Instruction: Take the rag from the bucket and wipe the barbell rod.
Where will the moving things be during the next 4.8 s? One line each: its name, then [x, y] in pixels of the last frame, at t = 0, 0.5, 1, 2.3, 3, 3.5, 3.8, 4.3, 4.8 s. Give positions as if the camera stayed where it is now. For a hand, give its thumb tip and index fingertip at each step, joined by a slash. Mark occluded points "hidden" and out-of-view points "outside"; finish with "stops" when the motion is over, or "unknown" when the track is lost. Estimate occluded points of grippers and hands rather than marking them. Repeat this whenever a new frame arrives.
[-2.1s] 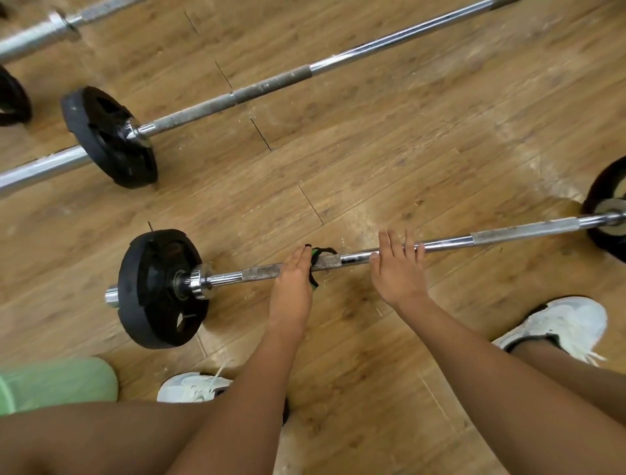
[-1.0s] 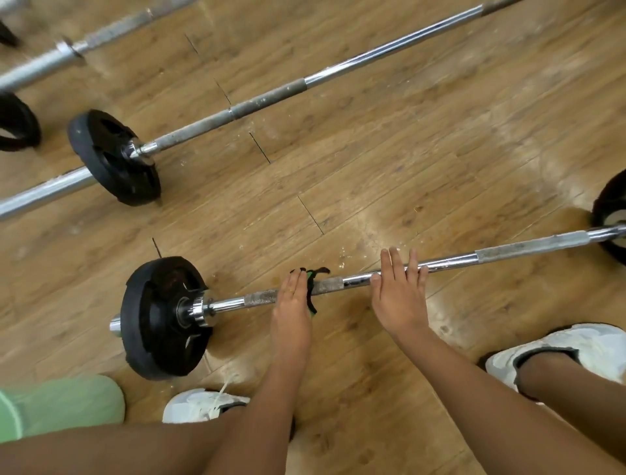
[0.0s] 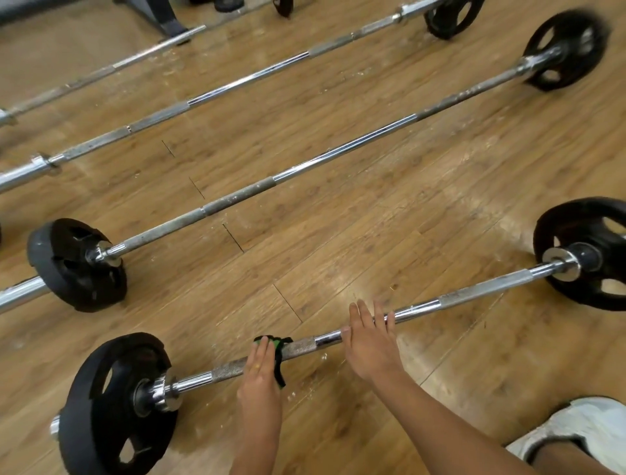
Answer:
short barbell with black plates: [377, 323] [376, 323] [371, 309] [366, 295] [365, 297] [368, 295] [367, 296] [372, 312] [380, 331]
green and black rag: [276, 352] [295, 348] [292, 330] [319, 304] [306, 315] [308, 311] [317, 309] [313, 330] [330, 349]
left hand: [273, 404]/[278, 352] [289, 402]/[298, 347] [284, 375]/[295, 330] [311, 327]/[320, 290] [269, 334]/[259, 308] [274, 332]/[259, 310] [276, 331]/[259, 311] [277, 345]/[262, 326] [278, 361]/[263, 339]
right hand: [346, 321]/[354, 300] [348, 324]/[355, 300] [341, 307]/[348, 286] [347, 317]/[348, 285] [303, 326]/[305, 293] [321, 329]/[306, 295] [327, 324]/[317, 290] [323, 344]/[310, 305] [343, 358]/[330, 318]

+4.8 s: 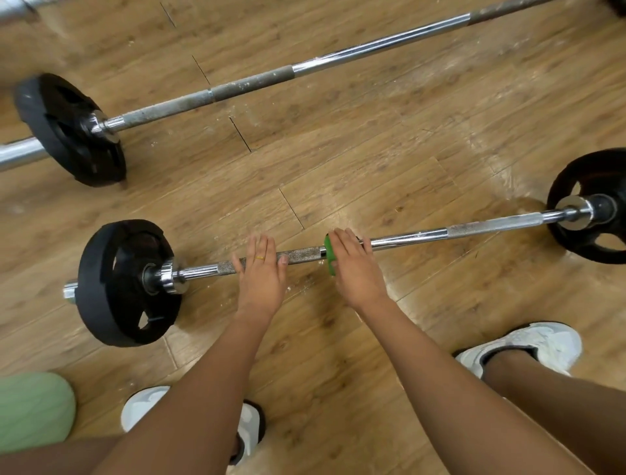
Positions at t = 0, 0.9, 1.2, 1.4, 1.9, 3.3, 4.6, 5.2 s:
short barbell with black plates: [381, 243] [389, 271] [390, 278] [392, 284] [396, 296] [385, 242] [382, 224] [379, 211]
green and black rag: [332, 252] [340, 276] [329, 284] [350, 287] [338, 302] [378, 239] [374, 219] [379, 206]
left hand: [281, 255]/[267, 235] [282, 293]/[270, 266] [293, 303]/[272, 275] [294, 310]/[273, 282] [301, 331]/[271, 297] [310, 253]/[303, 228] [308, 226]/[302, 204] [308, 210]/[302, 192]
right hand: [342, 262]/[336, 224] [352, 301]/[345, 255] [342, 308]/[331, 266] [359, 316]/[357, 268] [352, 338]/[342, 286] [384, 260]/[383, 226] [377, 234]/[378, 207] [381, 216]/[383, 195]

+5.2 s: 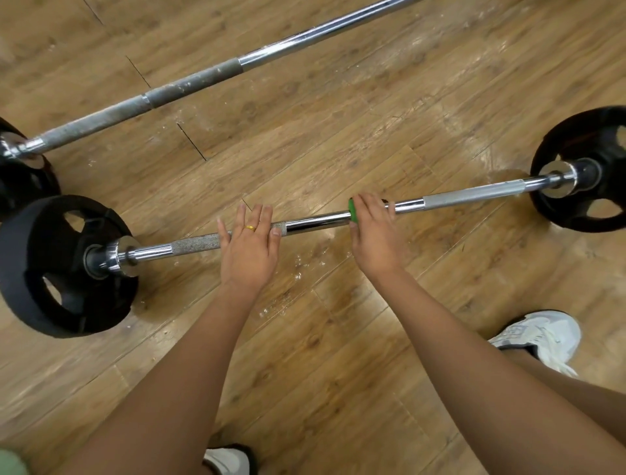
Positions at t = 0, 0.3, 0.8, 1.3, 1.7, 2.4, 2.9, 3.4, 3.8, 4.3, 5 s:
short barbell with black plates: [354, 216] [353, 212] [351, 200] [352, 206] [355, 218] [360, 232] [358, 226] [363, 230] [360, 232] [358, 232] [363, 230]
green and black rag: [354, 210] [372, 205] [367, 194] [366, 201] [377, 209] [375, 220] [371, 215] [388, 213] [365, 224] [345, 230] [368, 222]
left hand: [273, 225]/[266, 204] [271, 220]/[263, 200] [270, 207]/[262, 190] [272, 215]/[263, 200] [274, 232]/[262, 221] [284, 270]/[269, 244] [282, 264]/[265, 238] [297, 264]/[277, 239] [295, 259]/[280, 240] [296, 257]/[280, 242] [331, 241]/[313, 219]
right hand: [357, 221]/[356, 197] [375, 211]/[375, 184] [369, 199]/[369, 177] [369, 211]/[366, 179] [382, 224]/[378, 191] [383, 230]/[374, 200] [378, 223]/[369, 197] [397, 228]/[386, 196] [379, 237]/[364, 204] [362, 244]/[341, 211] [377, 240]/[364, 208]

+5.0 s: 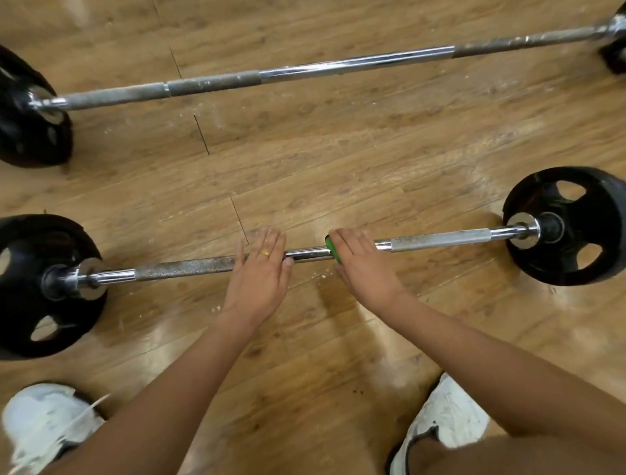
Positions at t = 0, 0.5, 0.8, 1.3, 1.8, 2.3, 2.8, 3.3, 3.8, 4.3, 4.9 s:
short barbell with black plates: [323, 254] [326, 250] [324, 250] [326, 248] [330, 261] [334, 284] [342, 298] [351, 311] [355, 299] [349, 283] [346, 267]
green and black rag: [334, 248] [315, 245] [313, 244] [314, 247] [351, 259] [363, 277] [373, 292] [385, 302] [387, 289] [377, 278] [374, 262]
left hand: [287, 256]/[280, 232] [293, 258]/[286, 235] [291, 256]/[286, 234] [291, 259]/[287, 231] [292, 275]/[287, 246] [292, 305]/[290, 266] [294, 327]/[291, 286] [299, 342]/[292, 302] [295, 325]/[290, 289] [295, 304]/[288, 271] [294, 282]/[287, 251]
right hand: [338, 267]/[333, 234] [335, 259]/[321, 235] [333, 261]/[321, 233] [340, 264]/[321, 234] [371, 277]/[358, 239] [377, 293]/[365, 260] [393, 316]/[375, 275] [404, 327]/[385, 287] [413, 315]/[390, 278] [405, 299]/[381, 259] [395, 284]/[375, 245]

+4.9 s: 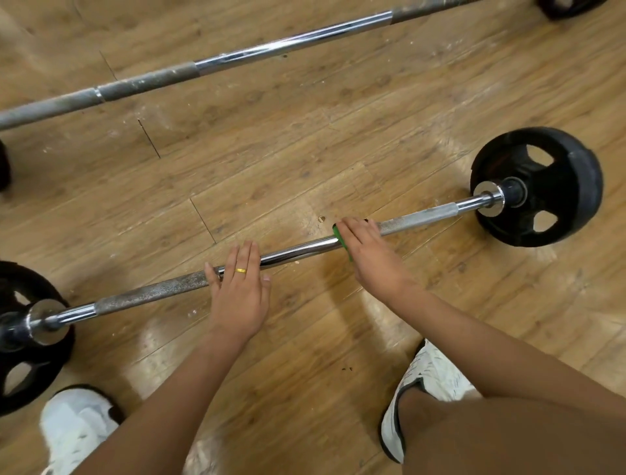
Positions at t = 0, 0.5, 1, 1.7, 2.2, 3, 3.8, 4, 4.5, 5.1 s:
short barbell with black plates: [313, 248] [291, 239] [289, 231] [286, 231] [287, 233] [284, 220] [279, 207] [278, 202] [273, 186] [270, 176]
green and black rag: [341, 238] [339, 231] [344, 213] [346, 212] [349, 214] [354, 197] [342, 188] [329, 185] [338, 170] [359, 158]
left hand: [262, 271]/[251, 242] [282, 253]/[270, 231] [291, 242]/[279, 214] [291, 256]/[286, 228] [295, 261]/[285, 233] [297, 245]/[285, 212] [302, 226]/[283, 199] [300, 219]/[282, 193] [296, 198]/[278, 174] [293, 186]/[274, 158]
right hand: [365, 256]/[339, 221] [352, 238]/[336, 201] [363, 227]/[344, 196] [364, 223]/[345, 195] [372, 221]/[347, 191] [376, 207]/[356, 178] [369, 199]/[343, 167] [359, 195]/[330, 166] [365, 182]/[338, 152] [375, 175]/[364, 140]

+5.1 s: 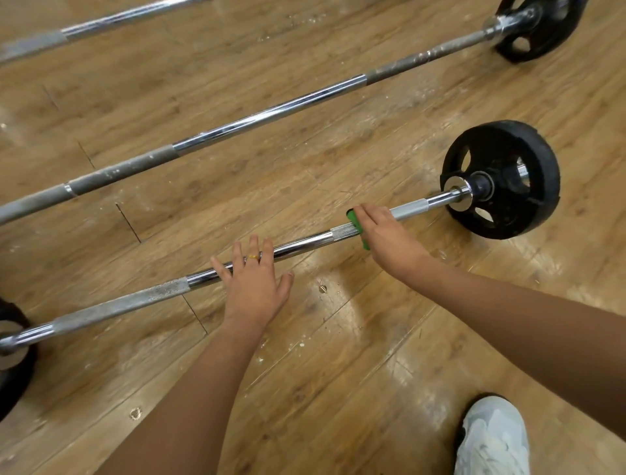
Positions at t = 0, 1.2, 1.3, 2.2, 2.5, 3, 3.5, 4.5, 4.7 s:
short barbell with black plates: [262, 258] [274, 299] [276, 305] [285, 337] [290, 343] [291, 353] [298, 372] [296, 376] [300, 369]
green and black rag: [356, 223] [389, 259] [395, 263] [428, 283] [419, 291] [365, 313] [380, 337] [449, 303] [458, 296]
left hand: [289, 266]/[265, 236] [314, 292]/[291, 265] [316, 300]/[291, 271] [339, 353]/[305, 302] [343, 357]/[308, 308] [348, 373]/[313, 322] [353, 398]/[320, 347] [359, 389]/[323, 343] [400, 374]/[380, 323]
right hand: [375, 239]/[359, 205] [402, 263]/[386, 234] [411, 270]/[387, 238] [438, 286]/[428, 257] [433, 300]/[417, 271] [385, 331]/[366, 303] [393, 344]/[378, 318] [458, 320]/[451, 293] [471, 309]/[462, 274]

